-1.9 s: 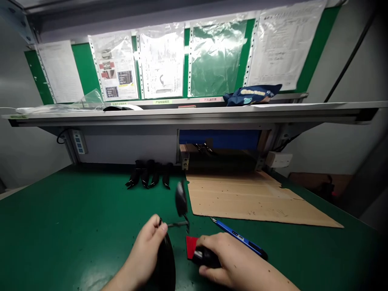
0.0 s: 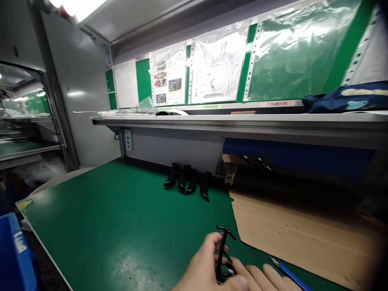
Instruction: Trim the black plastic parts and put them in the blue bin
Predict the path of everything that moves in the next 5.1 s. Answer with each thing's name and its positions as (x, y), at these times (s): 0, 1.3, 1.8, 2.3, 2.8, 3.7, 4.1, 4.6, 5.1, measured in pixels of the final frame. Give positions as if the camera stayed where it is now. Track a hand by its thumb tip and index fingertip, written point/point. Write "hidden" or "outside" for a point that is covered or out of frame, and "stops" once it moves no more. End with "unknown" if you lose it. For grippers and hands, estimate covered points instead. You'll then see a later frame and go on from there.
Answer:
blue utility knife: (291, 275) (291, 275) (291, 275) (291, 275) (297, 267) (305, 286) outside (287, 284) (319, 286)
thin black plastic runner: (222, 247) hidden (72, 168) hidden hidden hidden hidden hidden hidden
curved black plastic part: hidden hidden hidden (231, 289) (215, 271) outside outside outside (221, 282)

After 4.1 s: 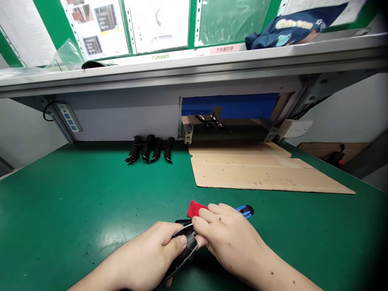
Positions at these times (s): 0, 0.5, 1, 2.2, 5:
blue utility knife: (238, 213) (218, 222) (242, 207) (245, 212) hidden
curved black plastic part: (182, 252) (178, 242) (174, 229) (173, 234) hidden
left hand: (187, 234)/(193, 255) (184, 223)/(187, 231) (179, 209)/(187, 216) (178, 215)/(176, 204) unknown
right hand: (199, 226)/(205, 236) (209, 236)/(210, 233) (191, 231)/(202, 217) (190, 222)/(203, 227) unknown

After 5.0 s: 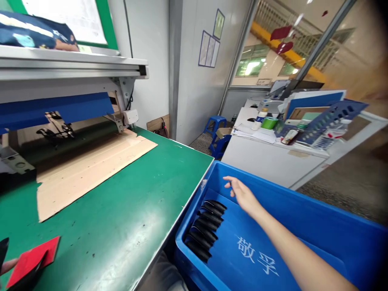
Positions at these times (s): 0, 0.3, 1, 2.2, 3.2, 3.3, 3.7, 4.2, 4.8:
blue utility knife: hidden (146, 170) outside (8, 253) (2, 232) (5, 227) (18, 223) (8, 231) hidden
curved black plastic part: (29, 277) (29, 277) (29, 277) (29, 277) outside outside outside outside outside
right hand: (227, 179)/(223, 179) (134, 188)/(133, 164) outside outside/(6, 269) outside outside outside outside outside

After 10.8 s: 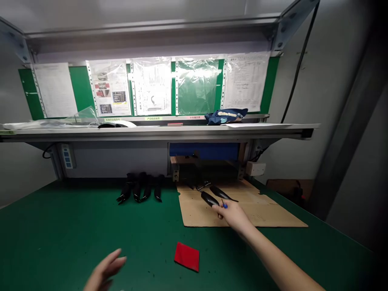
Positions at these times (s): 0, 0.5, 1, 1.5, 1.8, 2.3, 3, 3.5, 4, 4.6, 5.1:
blue utility knife: (225, 206) (218, 220) (209, 239) stops
red sanding pad: (187, 256) (187, 256) (182, 242) (170, 240) (164, 259) (164, 255) (171, 254) (176, 245) (178, 244) (182, 244) (185, 243)
black plastic runner with molded parts: (209, 192) (133, 218) (136, 241) (146, 253) (146, 253) (145, 254) (149, 260) (148, 261) (142, 260) (162, 267) hidden
left hand: (138, 254)/(137, 237) (135, 207)/(141, 201) (149, 231)/(161, 236) (156, 247)/(150, 278) (158, 249)/(151, 280) (157, 249)/(157, 278) (160, 246)/(173, 259) (160, 247)/(172, 256) (151, 235)/(150, 220) (172, 268)/(167, 266) (161, 284)/outside
right hand: (211, 204)/(214, 211) (192, 242)/(189, 230) (177, 244)/(174, 240) (168, 253)/(158, 240) (169, 258)/(159, 246) (171, 253)/(162, 244) (171, 245)/(165, 246) (174, 243)/(168, 252) (186, 243)/(180, 236) (182, 277)/(180, 276) unknown

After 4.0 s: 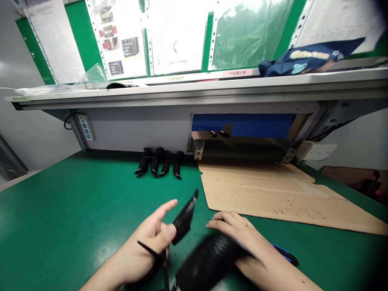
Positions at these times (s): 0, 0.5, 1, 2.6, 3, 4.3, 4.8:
blue utility knife: (282, 252) (282, 252) (282, 252) (282, 252) (249, 244) hidden hidden
red sanding pad: (218, 248) (227, 252) (237, 257) (237, 257) (237, 257) hidden hidden
black plastic runner with molded parts: (166, 259) (195, 274) hidden (186, 282) (182, 228) hidden outside
left hand: (176, 225)/(173, 203) (204, 268)/(194, 259) outside (188, 264)/(178, 283) (175, 217)/(173, 231) unknown
right hand: (219, 237)/(211, 226) (212, 272)/(210, 272) unknown

